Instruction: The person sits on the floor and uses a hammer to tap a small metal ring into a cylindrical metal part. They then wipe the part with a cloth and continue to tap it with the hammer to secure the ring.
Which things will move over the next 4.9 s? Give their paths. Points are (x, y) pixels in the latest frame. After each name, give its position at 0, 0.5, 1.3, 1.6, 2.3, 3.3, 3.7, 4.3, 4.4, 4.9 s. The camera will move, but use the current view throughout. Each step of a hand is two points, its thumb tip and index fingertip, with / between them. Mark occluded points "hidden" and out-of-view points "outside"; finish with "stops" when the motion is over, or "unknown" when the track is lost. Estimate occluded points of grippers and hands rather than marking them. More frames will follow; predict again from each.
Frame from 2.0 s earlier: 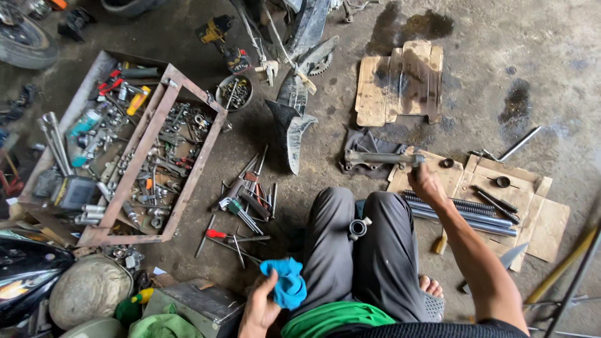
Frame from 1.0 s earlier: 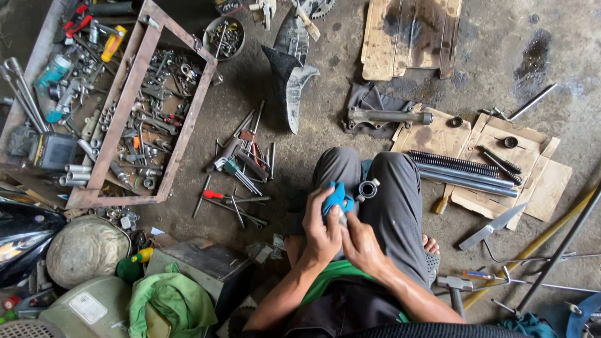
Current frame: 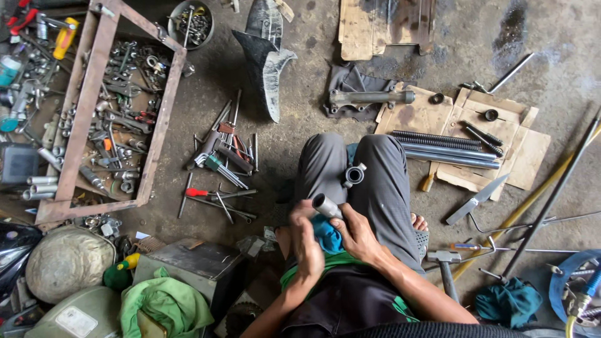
small sledge hammer: (444, 265) (444, 265) (444, 265) (444, 265) (446, 267) (430, 227) (427, 235) (444, 213) (435, 200) (365, 164)
cylindrical metal socket driver: (327, 207) (300, 198) (356, 179) (360, 180) (361, 177) (347, 167) (356, 176) (359, 176) (359, 176) hidden
blue cloth: (327, 234) (355, 279) (319, 316) stops
left hand: (310, 221)/(314, 206) (300, 203)/(307, 201) (361, 185)/(364, 171) (366, 186)/(369, 172) (366, 185)/(367, 170) (352, 174)/(354, 161) (362, 182)/(364, 169) (365, 183)/(366, 169) (366, 182)/(367, 168) (364, 176)/(360, 166)
right hand: (333, 224)/(335, 218) (352, 278)/(340, 273) (393, 312)/(367, 304) (400, 225)/(411, 197) (433, 281)/(449, 281) (429, 234)/(419, 244) (422, 241)/(416, 252) (435, 223)/(427, 235) (427, 213)/(426, 224) (373, 187)/(376, 178)

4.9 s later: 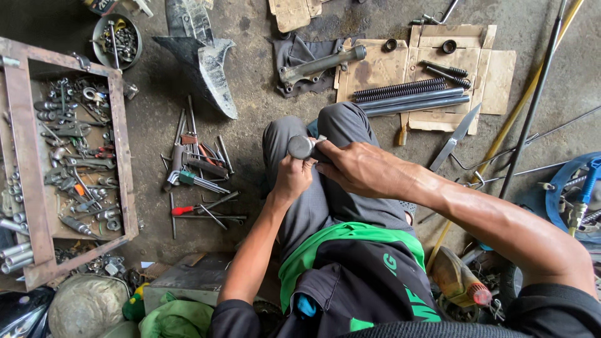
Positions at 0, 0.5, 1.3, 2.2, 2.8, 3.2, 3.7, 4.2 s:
small sledge hammer: (304, 148) (307, 150) (347, 133) (308, 151) (293, 151) (299, 150) (347, 141) (335, 150)
cylindrical metal socket driver: hidden hidden (304, 142) (315, 150) (313, 156) (312, 158) (282, 144) (320, 149)
left hand: (322, 154)/(315, 145) (315, 152)/(308, 154) (312, 148)/(309, 136) (329, 148)/(313, 136) (328, 149)/(313, 137) (326, 151)/(312, 139) (296, 149)/(284, 137) (334, 149)/(320, 139)
right hand: (320, 169)/(325, 157) (318, 167)/(320, 151) (354, 149)/(363, 152) (337, 166)/(346, 169) (326, 167)/(332, 162) (329, 160)/(338, 163) (364, 152)/(373, 171) (355, 161)/(365, 181)

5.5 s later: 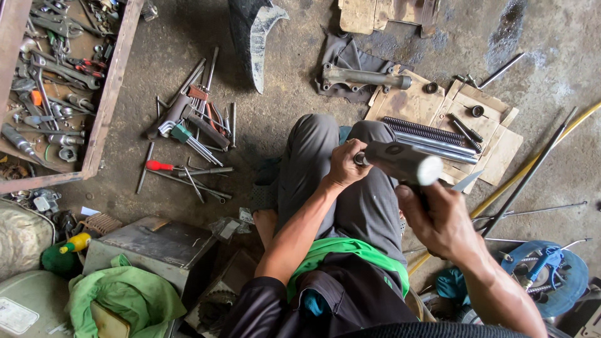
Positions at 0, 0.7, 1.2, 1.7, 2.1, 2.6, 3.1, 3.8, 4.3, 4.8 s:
small sledge hammer: (404, 167) (397, 154) (412, 162) (479, 195) (470, 196) (467, 196) (481, 204) (434, 187) (389, 166) (380, 155)
cylindrical metal socket driver: (361, 159) (361, 159) (349, 147) (345, 137) (362, 155) (312, 133) (342, 139) (358, 159) (351, 158) (354, 153)
left hand: (374, 154)/(366, 153) (372, 154)/(361, 155) (358, 139)/(359, 151) (361, 141)/(363, 146) (381, 160)/(370, 156) (319, 124)/(324, 133) (354, 137)/(355, 142) (377, 162)/(360, 143) (369, 160)/(359, 145) (365, 152)/(362, 153)
right hand: (397, 192)/(399, 204) (395, 185)/(399, 186) (411, 184)/(408, 198) (470, 213)/(469, 231) (461, 214)/(466, 235) (459, 215)/(465, 238) (471, 223)/(475, 246) (432, 213)/(428, 225) (389, 188)/(393, 201) (383, 179)/(387, 190)

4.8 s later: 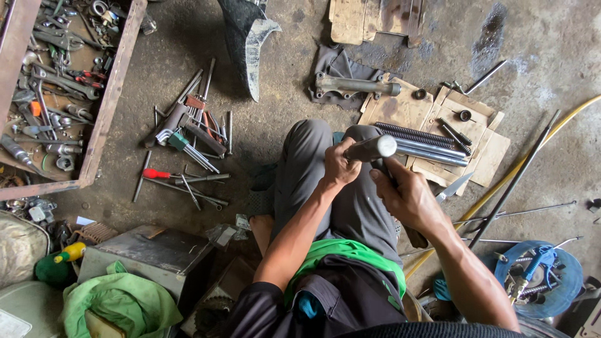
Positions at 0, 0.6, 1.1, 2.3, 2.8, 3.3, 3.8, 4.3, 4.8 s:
small sledge hammer: (373, 152) (389, 145) (407, 144) (459, 194) (426, 183) (368, 156) (362, 151) (365, 151) (433, 180)
left hand: (359, 153)/(356, 154) (360, 150)/(354, 156) (359, 147)/(353, 156) (366, 144)/(366, 150) (365, 156)/(351, 139) (362, 156)/(356, 137) (362, 154)/(352, 156) (359, 152)/(352, 151) (344, 172)/(344, 140)
right hand: (376, 175)/(381, 185) (390, 180)/(393, 179) (391, 174)/(398, 177) (453, 211)/(442, 213) (423, 204)/(419, 214) (366, 178)/(375, 172) (369, 177)/(378, 172) (367, 172)/(377, 169) (428, 198)/(426, 212)

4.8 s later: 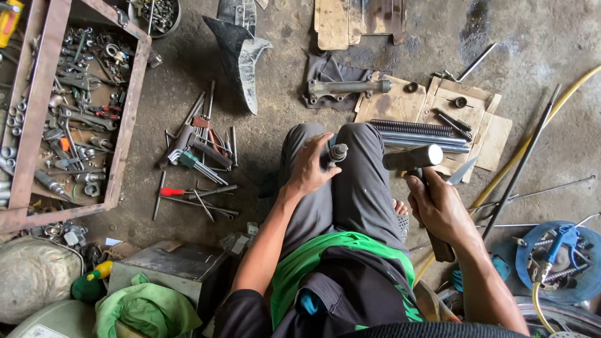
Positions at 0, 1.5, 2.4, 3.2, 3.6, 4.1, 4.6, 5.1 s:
small sledge hammer: (414, 162) (377, 149) (367, 143) (411, 142) (354, 145) (409, 158) (377, 149) (380, 154)
left hand: (338, 168)/(333, 138) (344, 163)/(349, 145) (353, 164)/(334, 138) (342, 156)/(330, 151) (343, 157)/(329, 148) (344, 160)/(333, 153) (343, 161)/(333, 156) (344, 165)/(338, 142)
right hand: (412, 180)/(412, 194) (378, 170)/(384, 172) (369, 166)/(378, 165) (384, 164)/(384, 181) (359, 168)/(368, 170) (408, 170)/(412, 184) (370, 173)/(379, 173) (380, 176)/(389, 181)

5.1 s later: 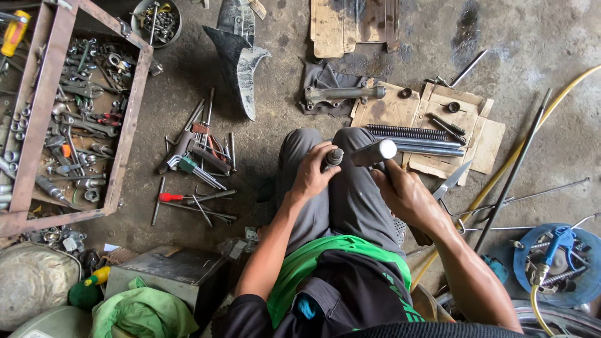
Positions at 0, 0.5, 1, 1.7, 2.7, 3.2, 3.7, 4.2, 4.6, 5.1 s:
small sledge hammer: (375, 156) (360, 147) (363, 151) (365, 153) (448, 189) (374, 142) (451, 233) stops
cylindrical metal socket driver: (333, 157) (335, 159) (334, 157) (333, 157) (331, 158) (331, 156) (221, 191) hidden hidden hidden
left hand: (341, 169)/(335, 146) (341, 169)/(336, 151) (345, 161)/(326, 139) (342, 166)/(331, 146) (338, 168)/(339, 153) (339, 166)/(339, 150) (236, 191)/(227, 197) (285, 182)/(272, 175) (267, 212)/(265, 204) (258, 223)/(254, 212)
right hand: (375, 177)/(383, 182) (363, 169)/(374, 177) (367, 169)/(378, 176) (366, 171)/(375, 179) (432, 199)/(417, 178) (372, 163)/(380, 167) (445, 243)/(452, 246) (405, 192)/(415, 185) (434, 158)/(430, 151) (456, 140)/(456, 139)

